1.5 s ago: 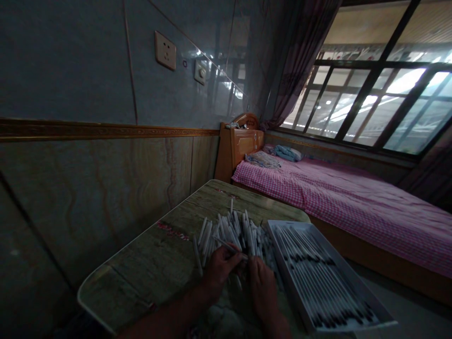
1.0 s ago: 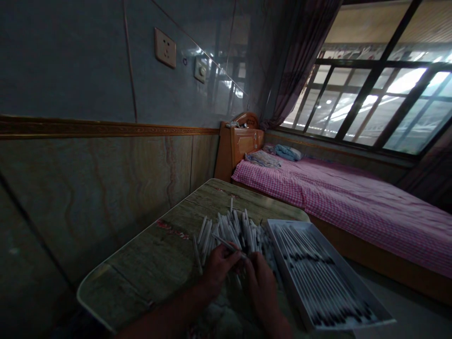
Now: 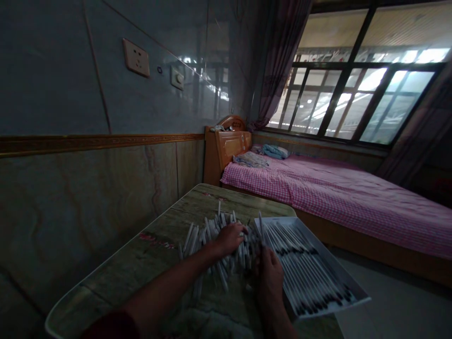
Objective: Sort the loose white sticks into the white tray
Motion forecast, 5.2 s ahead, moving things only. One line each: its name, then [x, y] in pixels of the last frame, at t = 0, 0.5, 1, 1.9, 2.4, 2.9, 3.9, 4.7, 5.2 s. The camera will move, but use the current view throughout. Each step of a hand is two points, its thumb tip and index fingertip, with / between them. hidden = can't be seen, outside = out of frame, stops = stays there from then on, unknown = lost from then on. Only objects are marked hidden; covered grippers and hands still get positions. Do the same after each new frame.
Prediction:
white pen stick: [262, 231] [258, 231] [245, 241] [222, 246] [220, 249] [284, 237] hidden hidden hidden
left hand: [241, 240]/[248, 236] [246, 240]/[246, 243] [221, 220]/[220, 220] [210, 231]/[209, 230] [211, 232]/[210, 224] [216, 244]/[219, 241] unknown
right hand: [266, 244]/[259, 255] [260, 246]/[259, 252] [251, 253]/[249, 250] [237, 264]/[232, 258] [226, 260]/[229, 271] [290, 241]/[289, 247] [246, 243]/[245, 236] [234, 226]/[235, 231] [235, 229]/[234, 230]

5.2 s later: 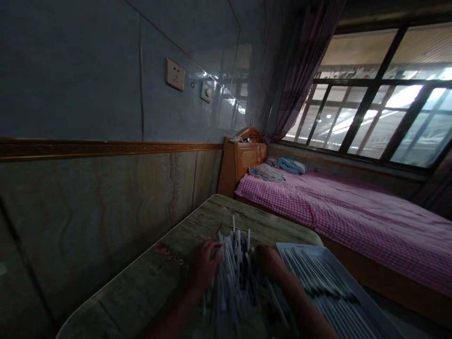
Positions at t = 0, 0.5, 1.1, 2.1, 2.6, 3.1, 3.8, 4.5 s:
left hand: [218, 246]/[222, 243] [222, 241]/[227, 237] [206, 245]/[210, 237] [258, 287]/[265, 289] [243, 273]/[244, 281] [234, 265]/[237, 268] [243, 281]/[243, 264] [243, 284]/[240, 259]
right hand: [254, 252]/[253, 253] [261, 265]/[258, 263] [252, 281]/[249, 280] [263, 308]/[256, 300] [262, 307]/[250, 298] [269, 269]/[263, 272] [270, 275]/[264, 278] [270, 292]/[268, 297]

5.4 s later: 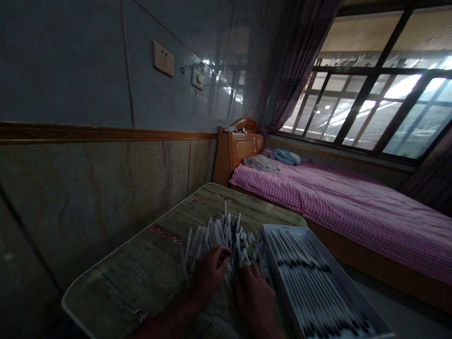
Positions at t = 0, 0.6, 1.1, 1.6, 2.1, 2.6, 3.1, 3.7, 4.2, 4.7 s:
white pen stick: hidden hidden hidden [241, 230] [207, 235] [203, 228] [225, 246] [228, 260] [220, 246] [210, 241]
thin dark pen refill: hidden hidden [268, 246] [280, 243] [228, 262] [238, 256] [256, 256] [244, 260] [243, 255] [237, 262]
left hand: [226, 258]/[231, 255] [230, 263]/[234, 262] [251, 263]/[256, 268] [241, 240]/[241, 241] [205, 230]/[203, 232] [206, 230]/[206, 228] [220, 249]/[225, 246] [226, 258]/[225, 244] [218, 239]/[221, 243] [208, 232]/[209, 236]
right hand: [243, 279]/[240, 277] [250, 276]/[245, 278] [273, 262]/[270, 254] [279, 264]/[273, 261] [237, 278]/[231, 270] [245, 276]/[241, 268] [260, 260]/[255, 267] [249, 264]/[245, 264] [249, 267]/[246, 262] [245, 276]/[240, 269]

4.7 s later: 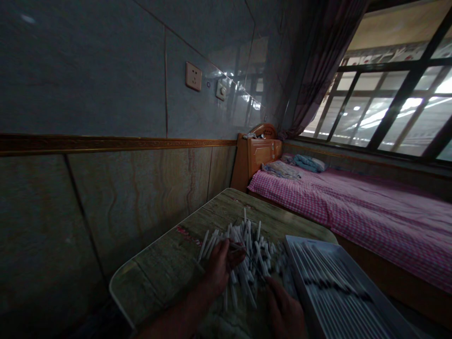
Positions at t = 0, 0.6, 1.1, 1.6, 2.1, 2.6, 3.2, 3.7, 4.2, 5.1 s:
white pen stick: [232, 247] [230, 243] [230, 246] [229, 244] [236, 246] [256, 279] [243, 253] [243, 257] [244, 259] [247, 263]
left hand: [230, 238]/[231, 242] [228, 237]/[229, 242] [230, 237]/[230, 243] [229, 236]/[228, 243] [242, 245]/[242, 252] [258, 273]/[258, 277] [246, 254]/[244, 253] [248, 257]/[246, 255] [250, 258]/[247, 257] [254, 264]/[250, 262]
right hand: [268, 289]/[263, 281] [267, 296]/[260, 282] [270, 299]/[259, 281] [269, 298]/[260, 283] [267, 296]/[260, 284] [258, 299]/[263, 282] [288, 291]/[276, 284] [286, 293]/[276, 291] [281, 286]/[273, 284] [269, 280]/[266, 279]

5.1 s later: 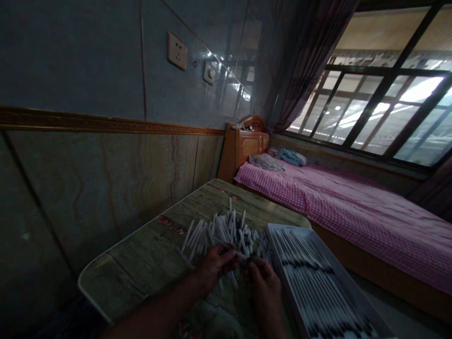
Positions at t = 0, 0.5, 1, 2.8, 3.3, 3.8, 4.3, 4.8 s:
white pen stick: [230, 250] [230, 249] [234, 254] [234, 257] [240, 249] [277, 241] [271, 240] [239, 241]
left hand: [236, 251]/[233, 248] [238, 251]/[233, 250] [240, 254]/[236, 253] [242, 258]/[237, 258] [250, 259]/[246, 257] [256, 238]/[260, 240] [260, 238]/[260, 235] [229, 223]/[226, 222]

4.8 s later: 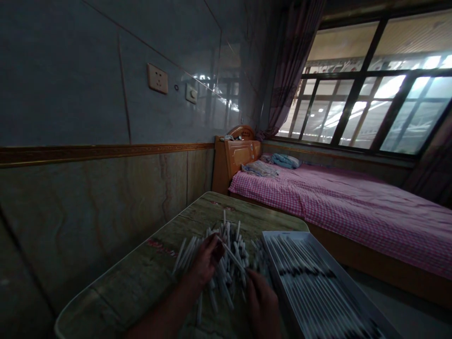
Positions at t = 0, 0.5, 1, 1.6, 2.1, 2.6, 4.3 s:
white pen stick: [232, 255] [232, 255] [232, 257] [235, 259] [250, 247] hidden hidden
left hand: [220, 237]/[218, 236] [222, 240]/[219, 240] [221, 239]/[218, 240] [226, 242]/[223, 240] [218, 240]/[218, 234] [226, 254]/[229, 246] [237, 258]/[242, 266]
right hand: [249, 281]/[245, 273] [249, 282]/[244, 272] [248, 284]/[244, 272] [247, 281]/[244, 278] [258, 262]/[258, 273] unknown

